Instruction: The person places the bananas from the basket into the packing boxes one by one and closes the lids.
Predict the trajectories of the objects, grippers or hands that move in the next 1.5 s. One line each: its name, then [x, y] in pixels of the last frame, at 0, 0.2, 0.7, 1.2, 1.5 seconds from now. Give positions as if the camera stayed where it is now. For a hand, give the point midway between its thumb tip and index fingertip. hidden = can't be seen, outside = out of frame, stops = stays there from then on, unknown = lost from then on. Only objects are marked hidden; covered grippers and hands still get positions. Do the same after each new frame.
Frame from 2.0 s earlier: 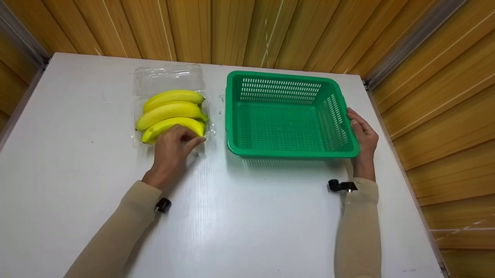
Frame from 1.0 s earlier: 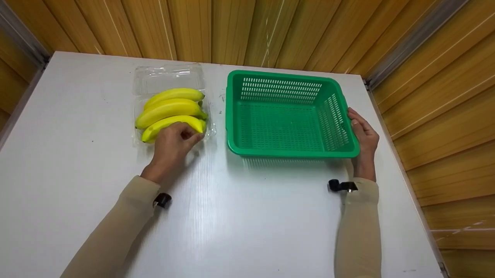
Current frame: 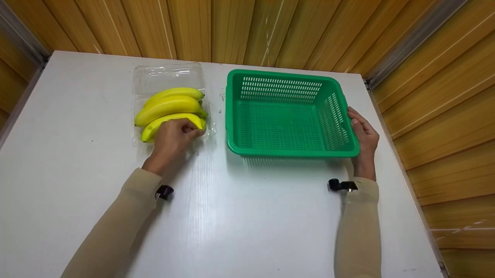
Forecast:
left hand: [203, 135] [202, 135] [195, 138] [190, 141] [185, 136]

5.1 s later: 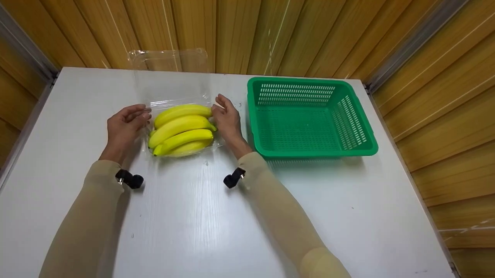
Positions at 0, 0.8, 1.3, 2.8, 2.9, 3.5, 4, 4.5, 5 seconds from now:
clear plastic clamshell box: [181, 120] [181, 129] [181, 135] stops
left hand: [151, 113] [152, 115] [138, 115] [144, 150] [144, 152] [147, 160] stops
right hand: [220, 103] [222, 111] [225, 113] [223, 151] [223, 153] [221, 160] stops

